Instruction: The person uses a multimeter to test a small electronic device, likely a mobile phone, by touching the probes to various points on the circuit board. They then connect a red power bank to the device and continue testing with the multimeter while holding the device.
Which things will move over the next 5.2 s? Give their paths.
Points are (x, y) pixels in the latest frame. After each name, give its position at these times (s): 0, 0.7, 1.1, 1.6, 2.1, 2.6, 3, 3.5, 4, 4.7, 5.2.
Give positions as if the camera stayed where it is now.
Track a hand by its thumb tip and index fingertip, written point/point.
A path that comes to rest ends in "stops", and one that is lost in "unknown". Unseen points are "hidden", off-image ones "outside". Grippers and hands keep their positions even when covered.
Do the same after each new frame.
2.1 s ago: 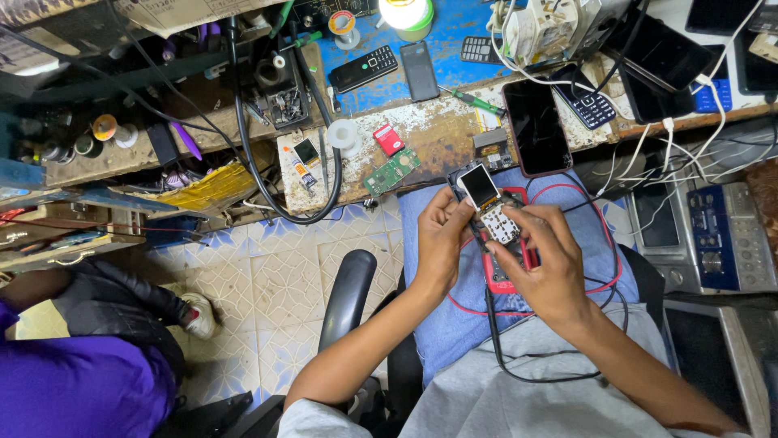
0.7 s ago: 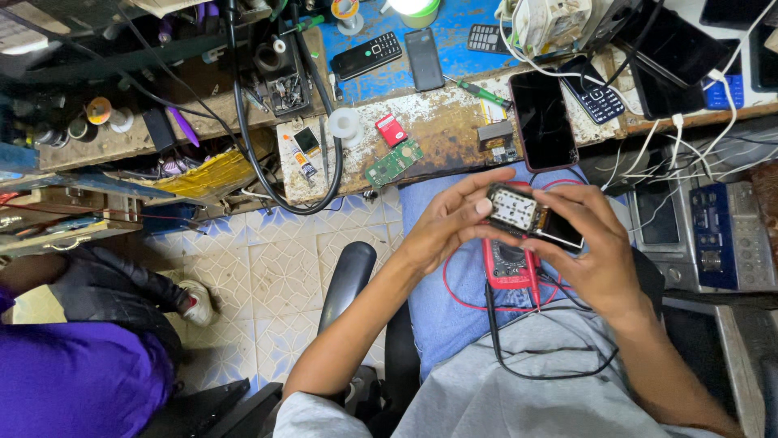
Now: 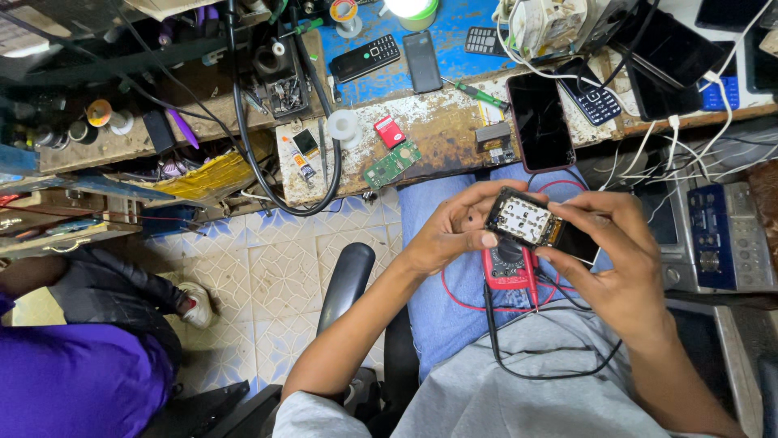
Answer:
disassembled keypad phone: (541, 227) (542, 232) (542, 230) (541, 230) (540, 229) (535, 229) (535, 226) (534, 229) (529, 230) (534, 243) (525, 238)
left hand: (496, 248)/(527, 192) (499, 253)/(529, 194) (501, 251)/(528, 196) (505, 248)/(528, 195) (504, 250)/(529, 195) (504, 248)/(528, 194) (500, 237)/(525, 195) (509, 243)/(532, 200) (514, 231)/(525, 196) (525, 241)/(546, 212) (517, 232)/(511, 235)
right hand: (543, 258)/(560, 211) (538, 260)/(557, 218) (539, 259)/(556, 217) (538, 257)/(551, 225) (538, 258)/(550, 225) (533, 253)/(547, 229) (552, 251)/(543, 220) (534, 249)/(538, 224) (534, 241)/(536, 221) (544, 237)/(549, 226) (536, 239)/(533, 211)

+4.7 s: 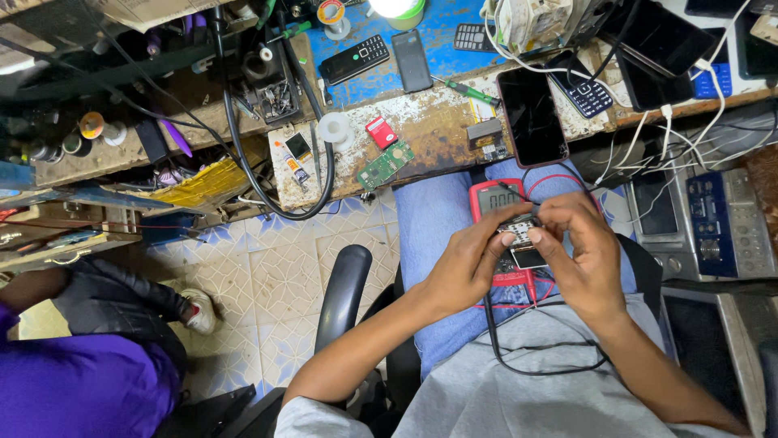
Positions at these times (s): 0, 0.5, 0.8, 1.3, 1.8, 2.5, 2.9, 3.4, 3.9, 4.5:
disassembled keypad phone: (523, 241) (515, 236) (514, 237) (518, 200) (516, 214) (482, 216) (478, 219) (472, 211) (478, 213) (483, 214)
left hand: (513, 239)/(533, 209) (507, 230)/(501, 234) (506, 229)/(502, 231) (472, 202)/(480, 175) (525, 263)/(509, 183) (481, 215)/(472, 162) (476, 217)/(472, 159) (462, 208)/(480, 175) (473, 210)/(488, 182) (483, 210)/(497, 185)
right hand: (533, 234)/(538, 223) (526, 237)/(523, 208) (524, 235)/(525, 211) (521, 224)/(526, 207) (508, 254)/(511, 237) (488, 265)/(485, 246) (486, 270)/(478, 236) (510, 230)/(516, 221) (482, 217)/(488, 212) (491, 218)/(496, 216)

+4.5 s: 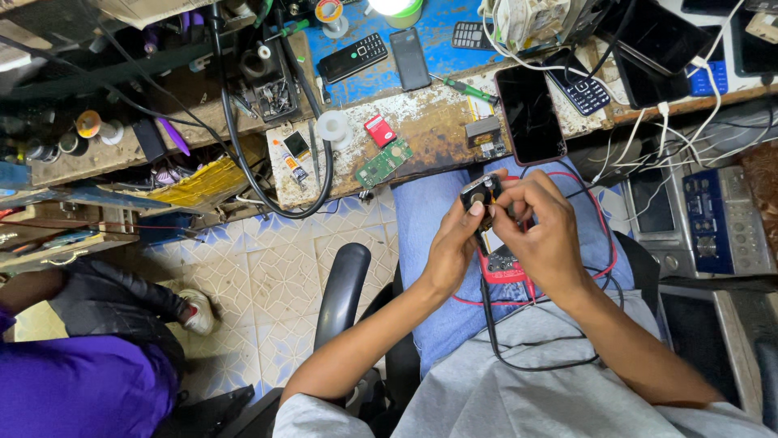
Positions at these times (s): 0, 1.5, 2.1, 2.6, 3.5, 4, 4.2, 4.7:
disassembled keypad phone: (485, 209) (478, 210) (480, 213) (455, 209) (438, 215) (443, 211) (439, 209) (441, 256)
left hand: (485, 205)/(499, 180) (462, 197)/(493, 168) (458, 198)/(486, 176) (417, 190)/(450, 179) (396, 191)/(436, 186) (405, 181)/(462, 192) (402, 181)/(455, 190) (401, 230)/(467, 242)
right hand: (494, 214)/(499, 212) (499, 244)/(495, 213) (503, 235)/(510, 222) (486, 252)/(483, 227) (493, 200)/(489, 191) (465, 103)/(474, 90) (457, 101)/(472, 76) (309, 168)/(313, 171)

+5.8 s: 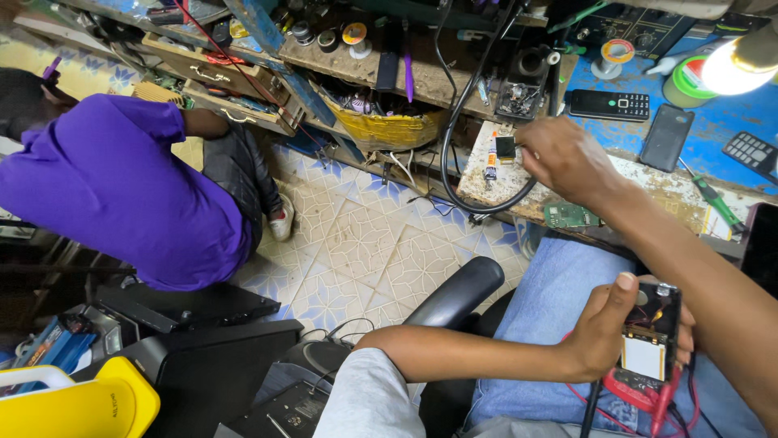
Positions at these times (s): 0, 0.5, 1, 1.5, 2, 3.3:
disassembled keypad phone: (648, 332) (650, 300) (643, 285) (658, 297) stops
metal tweezers: hidden (765, 269) (686, 323) (685, 333) (690, 327) (665, 349)
left hand: (633, 280)/(689, 326) (618, 249)/(674, 286) (610, 236)/(664, 275) (638, 252)/(681, 296) (633, 241)/(691, 287) (642, 245)/(687, 296)
right hand: (524, 157)/(519, 148) (739, 273)/(742, 263) (711, 359)/(705, 337) (703, 365)/(695, 345) (706, 351)/(691, 341) (664, 358)/(668, 366)

